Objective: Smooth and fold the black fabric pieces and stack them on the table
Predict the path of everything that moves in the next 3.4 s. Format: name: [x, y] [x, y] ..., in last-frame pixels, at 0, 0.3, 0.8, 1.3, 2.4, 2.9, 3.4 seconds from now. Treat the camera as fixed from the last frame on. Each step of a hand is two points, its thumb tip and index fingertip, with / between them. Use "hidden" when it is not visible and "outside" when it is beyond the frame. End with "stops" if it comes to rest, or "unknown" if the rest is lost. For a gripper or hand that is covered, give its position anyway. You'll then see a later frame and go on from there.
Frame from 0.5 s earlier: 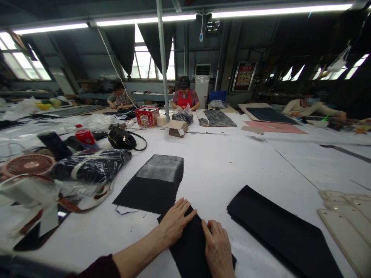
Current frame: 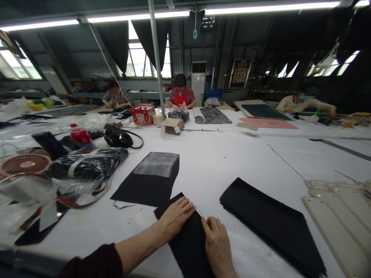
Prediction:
black fabric piece: [189, 241] [193, 249] [200, 257] [204, 260] [216, 239] [249, 230] [292, 219]
left hand: [189, 217]/[199, 209] [191, 224]/[204, 215] [197, 230]/[209, 223] [203, 238]/[216, 230] [195, 227]/[200, 224] unknown
right hand: [209, 229]/[201, 219] [213, 234]/[205, 225] [221, 243]/[211, 232] [226, 251]/[216, 239] [212, 239]/[216, 235] unknown

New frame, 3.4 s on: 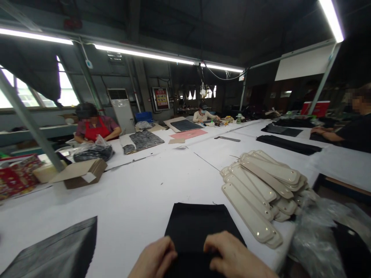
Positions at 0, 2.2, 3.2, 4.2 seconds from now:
black fabric piece: [190, 261] outside stops
black fabric piece: [55, 255] outside hidden outside
left hand: [175, 240]/[175, 245] outside outside outside
right hand: [212, 251]/[205, 249] outside outside outside

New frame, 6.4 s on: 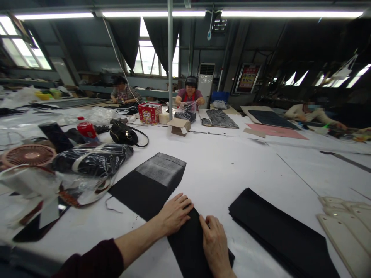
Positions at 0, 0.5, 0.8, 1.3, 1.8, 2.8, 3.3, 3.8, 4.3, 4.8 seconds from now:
black fabric piece: [190, 244] [195, 251] [198, 254] [203, 259] [206, 263] [204, 258] [231, 245] [254, 234] [273, 225] [270, 223]
left hand: [191, 219]/[196, 207] [194, 221]/[201, 212] [194, 228]/[207, 220] [201, 237]/[216, 232] [206, 244]/[224, 243] [188, 229]/[211, 227] unknown
right hand: [207, 227]/[199, 217] [215, 237]/[206, 225] [219, 243]/[210, 233] [228, 254]/[218, 244] [235, 267]/[225, 255] [229, 272]/[228, 251] unknown

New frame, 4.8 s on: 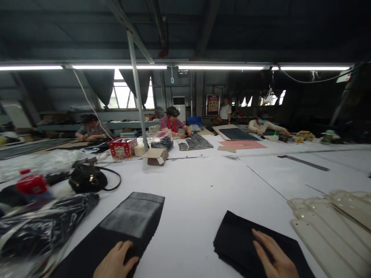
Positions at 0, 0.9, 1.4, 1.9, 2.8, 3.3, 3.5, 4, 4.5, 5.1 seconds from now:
black fabric piece: [119, 236] [111, 244] [138, 269] outside outside outside outside outside outside outside
left hand: [135, 252]/[136, 246] [121, 251]/[121, 252] unknown
right hand: [258, 247]/[255, 233] [135, 264]/[130, 257] [130, 261]/[129, 255] [182, 261]/[187, 274] [184, 265]/[178, 253] [182, 269]/[176, 252] [181, 268]/[175, 251] [182, 268]/[173, 252] [181, 262]/[176, 250] [185, 258]/[186, 241]

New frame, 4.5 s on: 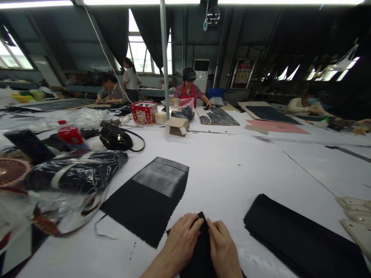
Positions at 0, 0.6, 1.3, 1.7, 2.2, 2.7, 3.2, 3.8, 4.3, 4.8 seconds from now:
black fabric piece: [201, 253] [207, 258] [205, 259] [203, 257] [203, 258] [202, 259] [203, 274] outside outside outside
left hand: [195, 233]/[205, 222] [197, 234]/[207, 227] [197, 234]/[207, 225] [196, 234]/[209, 221] [197, 234]/[207, 220] [199, 231]/[204, 218] [199, 232]/[209, 221] [209, 247]/[213, 229] [213, 252]/[220, 237] [213, 266]/[228, 249]
right hand: [213, 232]/[206, 220] [217, 230]/[216, 214] [216, 230]/[210, 223] [212, 235]/[206, 223] [213, 237]/[206, 223] [212, 236]/[205, 224] [216, 240]/[208, 226] [227, 256]/[216, 240] [234, 268]/[222, 249] outside/[232, 265]

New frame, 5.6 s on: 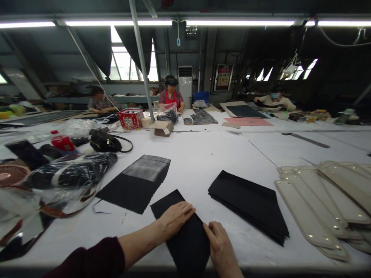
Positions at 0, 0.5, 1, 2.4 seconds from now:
black fabric piece: [185, 235] [189, 242] [190, 240] [235, 206]
left hand: [188, 217]/[198, 211] [193, 225]/[204, 219] [193, 231]/[210, 228] [214, 196]/[215, 199]
right hand: [212, 234]/[203, 225] [218, 243]/[207, 234] [225, 253]/[213, 238] [260, 218]/[247, 203]

